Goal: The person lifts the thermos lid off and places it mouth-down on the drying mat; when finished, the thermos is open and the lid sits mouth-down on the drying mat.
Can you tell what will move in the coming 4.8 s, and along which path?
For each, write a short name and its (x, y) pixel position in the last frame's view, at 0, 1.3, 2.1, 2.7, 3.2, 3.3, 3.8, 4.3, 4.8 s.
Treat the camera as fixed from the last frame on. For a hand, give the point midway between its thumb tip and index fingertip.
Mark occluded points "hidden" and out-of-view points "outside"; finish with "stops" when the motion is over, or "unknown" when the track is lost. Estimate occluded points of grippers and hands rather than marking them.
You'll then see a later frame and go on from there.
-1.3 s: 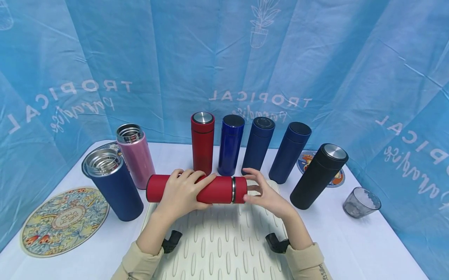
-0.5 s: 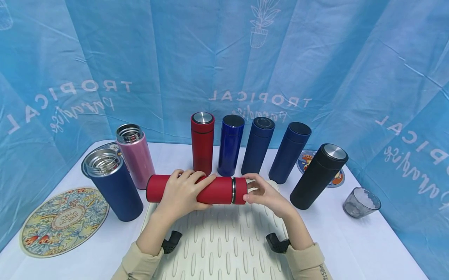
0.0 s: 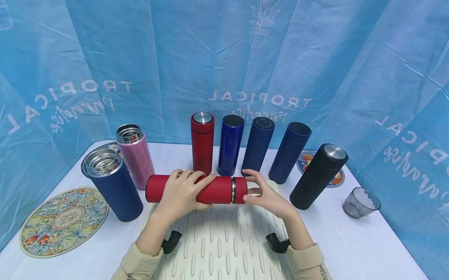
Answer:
red thermos body: (190, 189) hidden (191, 190) (190, 189) (190, 189) (190, 189) (191, 190) (192, 189) (192, 178)
red thermos lid with steel top: (241, 190) (243, 190) (242, 190) (243, 189) (243, 191) (243, 191) (243, 190) (251, 186) (252, 186)
right hand: (238, 182) (237, 183) (238, 185) (237, 188) (238, 180) (238, 181) (237, 187) (245, 187) (247, 186)

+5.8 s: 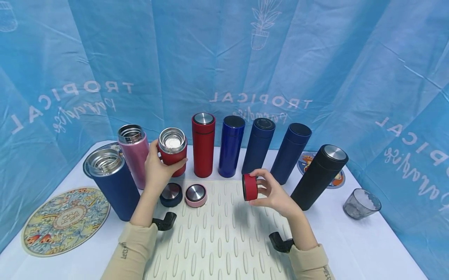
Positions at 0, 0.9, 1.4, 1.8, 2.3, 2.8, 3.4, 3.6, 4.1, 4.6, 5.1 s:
red thermos lid with steel top: (250, 187) (249, 187) (249, 188) (248, 187) (234, 185) (221, 193) (218, 196) stops
left hand: (170, 149) (167, 143) (165, 140) stops
right hand: (245, 187) (244, 188) (244, 188) (242, 186) (224, 184) (213, 192) (210, 195) (211, 194) (221, 186) (243, 182) (262, 180)

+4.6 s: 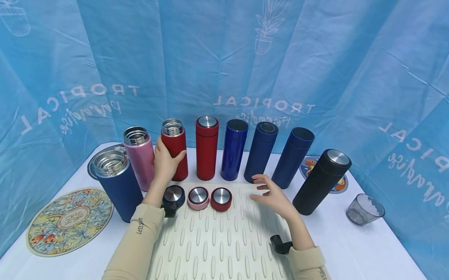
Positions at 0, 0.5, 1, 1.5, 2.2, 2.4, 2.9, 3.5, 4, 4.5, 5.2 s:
red thermos body: (206, 156) (206, 156) (206, 156) (206, 156) (206, 156) (206, 156) (207, 154) (207, 155) (205, 153) (203, 155) (203, 172)
red thermos lid with steel top: (207, 125) (207, 125) (207, 125) (207, 125) (207, 125) (207, 125) (207, 125) (207, 127) (204, 124) (215, 138) (233, 166)
right hand: (246, 185) (264, 183) (267, 187) stops

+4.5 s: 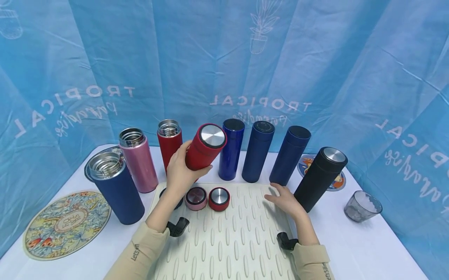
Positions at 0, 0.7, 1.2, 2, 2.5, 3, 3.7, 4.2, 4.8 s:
red thermos body: (200, 155) (199, 172) (194, 176) (196, 182) (200, 187) stops
red thermos lid with steel top: (211, 138) (230, 166) (237, 177) (244, 185) (248, 191) stops
left hand: (197, 153) (202, 170) (206, 176) (210, 183) (213, 187) stops
right hand: (263, 189) (263, 189) (264, 188) (252, 175) (241, 183) (241, 183) (238, 186) (237, 190) (242, 182)

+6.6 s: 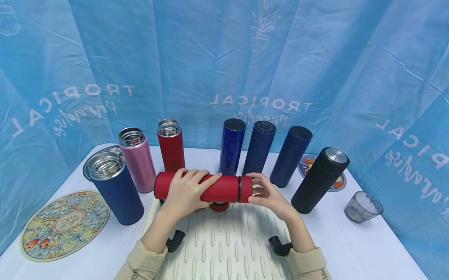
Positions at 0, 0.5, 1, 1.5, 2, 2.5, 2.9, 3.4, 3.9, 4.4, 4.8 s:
right hand: (242, 186) (242, 184) (244, 183) (243, 187) (246, 177) (244, 183) (242, 187) (245, 181) (243, 185) (243, 184) (245, 182)

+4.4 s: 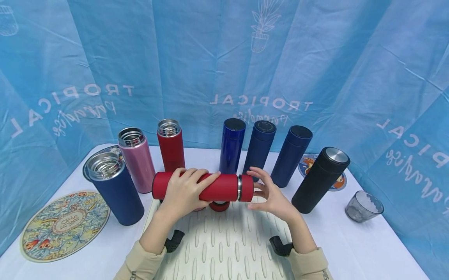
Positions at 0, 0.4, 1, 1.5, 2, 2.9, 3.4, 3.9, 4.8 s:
red thermos body: (196, 187) (197, 187) (196, 187) (197, 186) (202, 164) (201, 164) (203, 158) (202, 154) (203, 154)
left hand: (209, 187) (210, 188) (209, 187) (208, 185) (203, 163) (197, 160) (198, 152) (196, 146) (195, 146)
right hand: (243, 184) (245, 182) (243, 185) (249, 187) (248, 188) (247, 188) (247, 189) (245, 189) (234, 193)

